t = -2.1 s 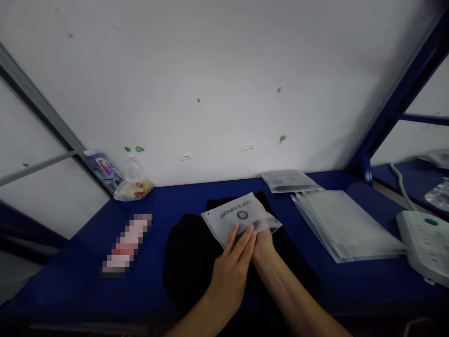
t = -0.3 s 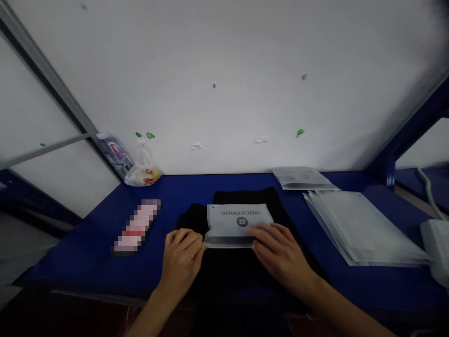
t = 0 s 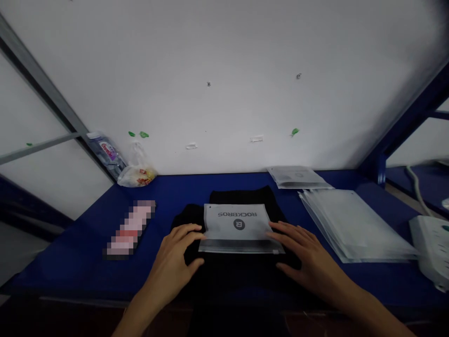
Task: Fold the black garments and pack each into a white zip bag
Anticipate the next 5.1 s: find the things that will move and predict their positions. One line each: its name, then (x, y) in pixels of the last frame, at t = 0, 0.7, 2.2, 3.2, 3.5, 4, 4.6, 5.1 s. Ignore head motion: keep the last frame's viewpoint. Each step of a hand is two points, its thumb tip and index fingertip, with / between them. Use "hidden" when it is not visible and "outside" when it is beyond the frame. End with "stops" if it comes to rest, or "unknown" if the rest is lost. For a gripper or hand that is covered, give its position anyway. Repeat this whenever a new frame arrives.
frosted white zip bag with black garment: (240, 228) (237, 222) (299, 172) stops
black garment: (249, 251) (249, 251) hidden (249, 226) (248, 234) (246, 253) (241, 252) (233, 249)
left hand: (203, 249)/(207, 237) (247, 249)/(232, 214) (218, 219)/(219, 212) (214, 217)/(216, 216) (213, 224)/(219, 224) (186, 293)/(192, 279) (192, 221)/(190, 225) (176, 230)/(170, 232)
right hand: (278, 254)/(268, 235) (236, 242)/(235, 212) (302, 183)/(296, 176) (293, 213)/(282, 208) (293, 221)/(277, 217) (320, 285)/(308, 270) (291, 223)/(290, 221) (244, 245)/(235, 228)

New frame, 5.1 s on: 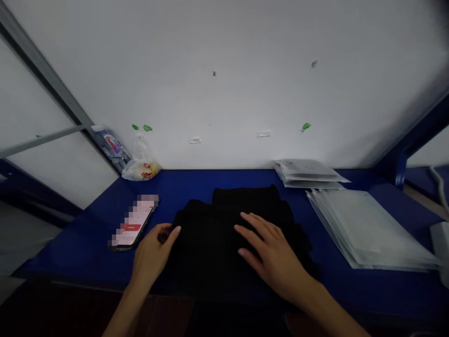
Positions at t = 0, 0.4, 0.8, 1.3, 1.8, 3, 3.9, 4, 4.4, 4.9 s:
frosted white zip bag: (370, 227) (370, 227) (370, 227) (370, 227) (370, 227) (370, 227) (371, 226) (370, 226) (261, 211) (243, 211)
black garment: (235, 250) (238, 245) (255, 244) (255, 245) (257, 243) (256, 236) (251, 237) (251, 236) (251, 246) (251, 246)
left hand: (178, 227)/(172, 228) (198, 217)/(195, 221) (234, 233)/(238, 235) (218, 233)/(216, 228) (225, 229)/(209, 205) (261, 248)/(272, 224) (266, 251)/(271, 227) (266, 252)/(270, 228) (267, 247)/(270, 228) (209, 224)/(226, 207)
right hand: (247, 246)/(238, 228) (234, 244)/(229, 218) (251, 239)/(236, 211) (259, 235)/(240, 217) (254, 240)/(234, 226) (280, 220)/(278, 203) (335, 221)/(331, 217) (336, 223)/(334, 219) (294, 253)/(274, 232) (283, 228)/(272, 206)

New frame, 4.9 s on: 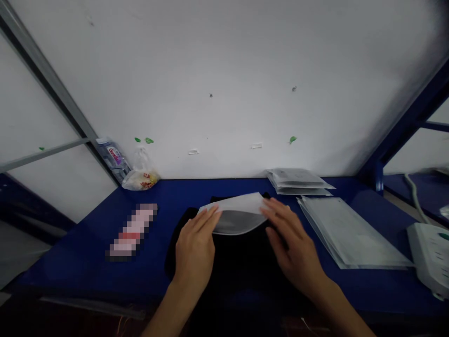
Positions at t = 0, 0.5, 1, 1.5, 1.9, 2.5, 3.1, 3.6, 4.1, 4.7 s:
frosted white zip bag: (236, 213) (219, 202) (220, 201) (223, 208) (227, 211) (230, 214) (239, 219) (237, 220) (232, 223) (236, 225)
black garment: (244, 250) (250, 243) (261, 239) (256, 225) (257, 223) hidden hidden hidden hidden hidden
left hand: (206, 227)/(222, 211) (204, 225)/(216, 208) (209, 223)/(221, 205) (222, 235)/(235, 207) (230, 244)/(245, 209) (236, 253)/(260, 221) (232, 258)/(248, 239) (227, 238)/(235, 237) (227, 237)/(232, 242) (206, 246)/(210, 255)
right hand: (273, 229)/(263, 208) (248, 220)/(258, 213) (264, 233)/(265, 221) (259, 219)/(264, 212) (253, 217)/(255, 210) unknown

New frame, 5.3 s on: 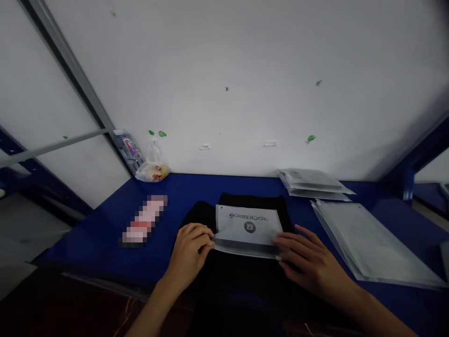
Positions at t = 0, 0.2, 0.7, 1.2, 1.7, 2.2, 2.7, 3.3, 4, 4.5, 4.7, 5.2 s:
frosted white zip bag: (249, 231) (252, 230) (248, 230) (251, 229) (304, 177) (314, 173) stops
black garment: hidden hidden hidden hidden (257, 237) (257, 237) (257, 237) (254, 229) (253, 240) (253, 241) (255, 244) (250, 255)
left hand: (208, 240)/(212, 247) (211, 232)/(219, 223) (263, 250)/(249, 215) (234, 219)/(232, 203) (238, 224)/(238, 213) (244, 230)/(243, 222) (246, 238)/(241, 218) (226, 195)/(224, 193) (218, 213)/(221, 213) (219, 214)/(224, 214) (213, 225)/(220, 221) (187, 267)/(192, 268)
right hand: (287, 262)/(282, 261) (293, 233)/(286, 222) (249, 239)/(249, 214) (257, 256)/(245, 246) (337, 171)/(338, 170) (327, 191)/(325, 179) (261, 223)/(258, 208) (284, 204)/(286, 192) (298, 233)/(289, 231) (298, 225)/(284, 222) (306, 240)/(292, 231) (329, 302)/(319, 294)

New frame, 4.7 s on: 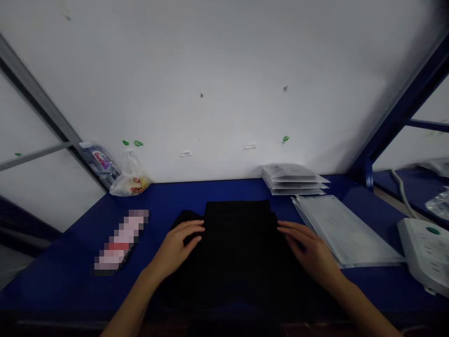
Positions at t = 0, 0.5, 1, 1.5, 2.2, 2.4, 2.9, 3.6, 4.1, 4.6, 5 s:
frosted white zip bag: (345, 229) (345, 229) (345, 229) (345, 229) (345, 229) (345, 229) (345, 229) (345, 229) (345, 226) (300, 220) (233, 223)
black garment: (240, 253) (236, 265) (235, 260) (226, 259) (244, 256) (245, 256) (247, 257) (253, 254) (243, 245) (245, 251) (245, 251)
left hand: (199, 237)/(206, 232) (172, 289)/(178, 289) (191, 223)/(189, 227) (163, 242)/(157, 243) (223, 248)/(226, 248) (234, 263)/(236, 257) (213, 243)/(196, 223) (263, 265)/(272, 242) (265, 255)/(262, 232) (259, 247)/(263, 231) (221, 227)/(226, 220)
right hand: (289, 239)/(276, 231) (315, 298)/(305, 291) (284, 233)/(287, 235) (248, 264)/(239, 250) (246, 266)/(237, 240) (245, 266)/(234, 247) (254, 262)/(242, 245) (272, 244)/(271, 232) (311, 233)/(314, 226) (293, 250)/(287, 227) (267, 245)/(256, 226)

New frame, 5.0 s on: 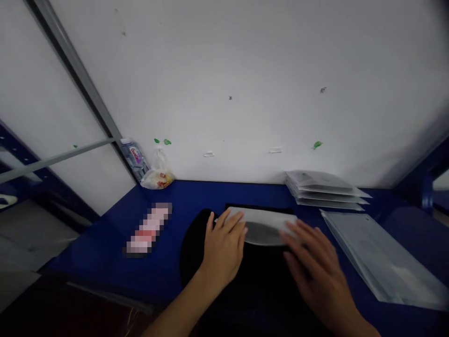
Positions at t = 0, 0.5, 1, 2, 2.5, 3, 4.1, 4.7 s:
frosted white zip bag: (261, 227) (243, 208) (236, 202) (229, 206) (240, 206) (259, 213) (267, 233) (264, 234)
black garment: (265, 262) (270, 246) (271, 242) (260, 226) hidden hidden hidden hidden
left hand: (243, 229)/(249, 224) (229, 224)/(240, 216) (224, 220)/(235, 208) (231, 234)/(248, 206) (238, 243)/(265, 217) (253, 245)/(271, 230) (241, 256)/(240, 253) (248, 243)/(249, 238)
right hand: (293, 256)/(283, 234) (271, 234)/(278, 224) (271, 239)/(277, 222) (250, 224)/(254, 214) unknown

